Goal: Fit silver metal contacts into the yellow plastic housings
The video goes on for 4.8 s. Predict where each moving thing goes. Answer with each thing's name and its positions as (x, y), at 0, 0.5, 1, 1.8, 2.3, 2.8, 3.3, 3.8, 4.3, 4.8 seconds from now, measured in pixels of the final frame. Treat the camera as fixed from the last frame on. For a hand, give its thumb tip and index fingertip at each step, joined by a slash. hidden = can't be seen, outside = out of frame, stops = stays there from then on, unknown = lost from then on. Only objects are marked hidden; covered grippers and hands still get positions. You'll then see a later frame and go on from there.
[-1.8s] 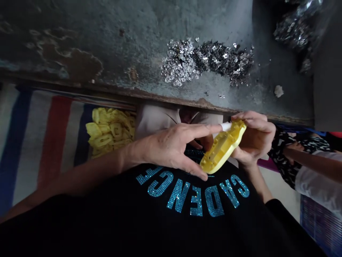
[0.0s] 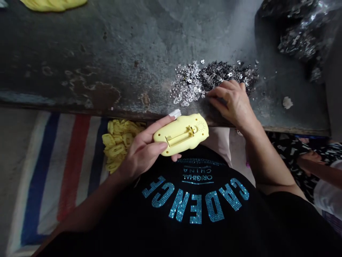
yellow plastic housing: (181, 134) (176, 131) (185, 132) (186, 136) (185, 135) (185, 135) (185, 135) (194, 134) (208, 142) (164, 131)
small silver metal contact: hidden (209, 106) (205, 128) (203, 136) (198, 132) (198, 130) (200, 130) hidden hidden hidden
left hand: (169, 142)/(178, 116) (164, 138)/(171, 114) (182, 140)/(183, 112) (184, 145)/(185, 115) (183, 144)/(183, 114) (183, 143)/(184, 114) (184, 145)/(185, 115) (195, 157)/(194, 121) (202, 188)/(208, 134) (161, 157)/(168, 140)
right hand: (211, 98)/(208, 100) (207, 107)/(210, 109) (207, 132)/(205, 131) (207, 139)/(205, 140) (204, 135)/(199, 136) (204, 135)/(195, 133) (212, 137)/(199, 134) (208, 133)/(209, 112) (211, 142)/(219, 116) (180, 129)/(174, 103)

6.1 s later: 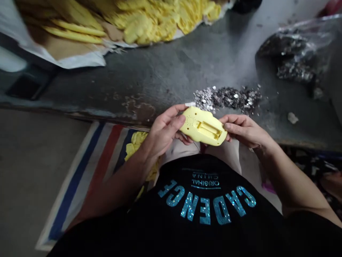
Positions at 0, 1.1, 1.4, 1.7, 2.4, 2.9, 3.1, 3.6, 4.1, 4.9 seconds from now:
yellow plastic housing: (203, 127) (210, 142) (206, 139) (208, 138) (208, 137) (208, 140) (208, 141) (206, 142) (205, 141) (235, 164)
small silver metal contact: hidden (237, 124) (234, 125) (233, 122) (234, 124) (227, 131) (225, 134) (223, 135) (223, 135) hidden
left hand: (190, 116)/(192, 108) (204, 137)/(200, 135) (198, 133)/(197, 131) (203, 132)/(202, 130) (203, 133)/(202, 132) (203, 137)/(203, 130) (204, 140)/(203, 131) (206, 142)/(205, 131) (204, 141)/(205, 130) (227, 200)/(237, 144)
right hand: (222, 126)/(215, 127) (245, 132)/(245, 130) (232, 125)/(235, 124) (235, 127)/(232, 125) (236, 127)/(234, 126) (231, 135)/(229, 135) (230, 138)/(226, 138) (228, 140)/(220, 139) (231, 142)/(222, 138) (234, 156)/(236, 137)

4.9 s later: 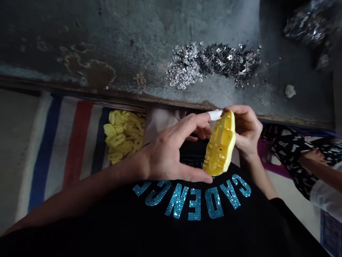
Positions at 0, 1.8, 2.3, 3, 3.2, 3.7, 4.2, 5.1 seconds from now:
yellow plastic housing: (220, 143) hidden (164, 112) (165, 114) (169, 116) (169, 118) (179, 124) (186, 131)
small silver metal contact: hidden hidden hidden (202, 108) (201, 109) (201, 110) (197, 114) (193, 126)
right hand: (220, 134)/(225, 111) (202, 106)/(202, 101) (212, 95)/(206, 93) (205, 111)/(204, 107) (202, 109)/(205, 109) (205, 110)/(204, 109) (200, 120)/(195, 112) (190, 137)/(205, 119)

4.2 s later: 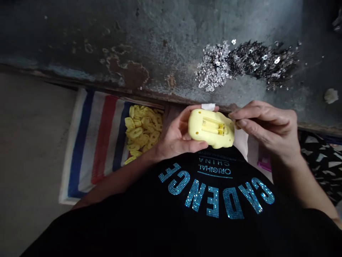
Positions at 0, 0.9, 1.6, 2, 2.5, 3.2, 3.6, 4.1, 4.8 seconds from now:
yellow plastic housing: (211, 128) (218, 136) (214, 130) (218, 134) (226, 134) (255, 146) (257, 147) (258, 145) (259, 143)
small silver metal contact: (233, 120) (228, 132) (228, 125) (228, 130) hidden hidden hidden hidden hidden
left hand: (207, 153)/(210, 108) (215, 165)/(217, 117) (217, 163)/(209, 110) (217, 163)/(217, 116) (221, 161)/(233, 121) (245, 182)/(254, 134) (239, 182)/(267, 138) (243, 178)/(261, 149) (240, 175)/(262, 138)
right hand: (235, 126)/(232, 119) (226, 144)/(241, 126) (236, 132)/(225, 127) (237, 135)/(226, 131) (234, 133)/(232, 103) (256, 146)/(274, 116) (259, 142)/(276, 115) (260, 149)/(288, 120) (260, 144)/(281, 119)

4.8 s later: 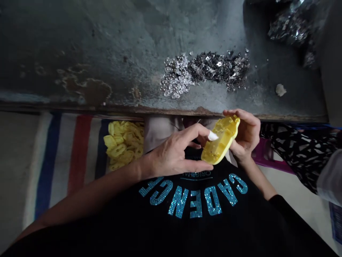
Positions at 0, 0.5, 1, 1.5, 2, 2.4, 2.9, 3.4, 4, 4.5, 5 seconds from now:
yellow plastic housing: (221, 140) (203, 154) (206, 154) (187, 124) (181, 116) (179, 113) (169, 114) (171, 115) (168, 115) (175, 128) (176, 131)
small silver metal contact: hidden hidden hidden hidden hidden hidden hidden hidden (210, 91) (194, 123) (192, 122)
left hand: (209, 172)/(219, 135) (175, 171)/(198, 115) (180, 169)/(203, 119) (163, 140)/(179, 111) (154, 116)/(174, 105) (147, 110)/(172, 101) (136, 111)/(164, 103) (144, 114)/(165, 104) (142, 119)/(165, 101) (161, 137)/(172, 112) (162, 140)/(175, 113)
right hand: (224, 140)/(235, 116) (218, 121)/(213, 106) (204, 117)/(199, 117) (234, 97)/(232, 97) (236, 96)/(232, 97) (223, 90)/(221, 86) (226, 97)/(224, 96) (209, 95)/(211, 94) (210, 94)/(207, 93) (197, 125)/(191, 125) (198, 130)/(188, 129)

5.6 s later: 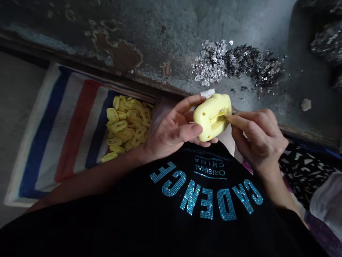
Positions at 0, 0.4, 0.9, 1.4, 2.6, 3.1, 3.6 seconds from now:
yellow plastic housing: (213, 117) (221, 121) (224, 119) (224, 119) (242, 131) (122, 115) hidden
small silver metal contact: (225, 117) (228, 120) (237, 118) (235, 117) hidden hidden hidden
left hand: (205, 126)/(211, 99) (211, 154)/(216, 102) (218, 146)/(219, 102) (218, 144)/(219, 103) (229, 171)/(248, 132) (126, 131)/(112, 118) (113, 115)/(109, 109)
right hand: (233, 126)/(223, 119) (230, 121)/(229, 124) (237, 117)/(242, 124) (237, 117)/(237, 122) (238, 132)/(256, 105) (209, 1)/outside outside

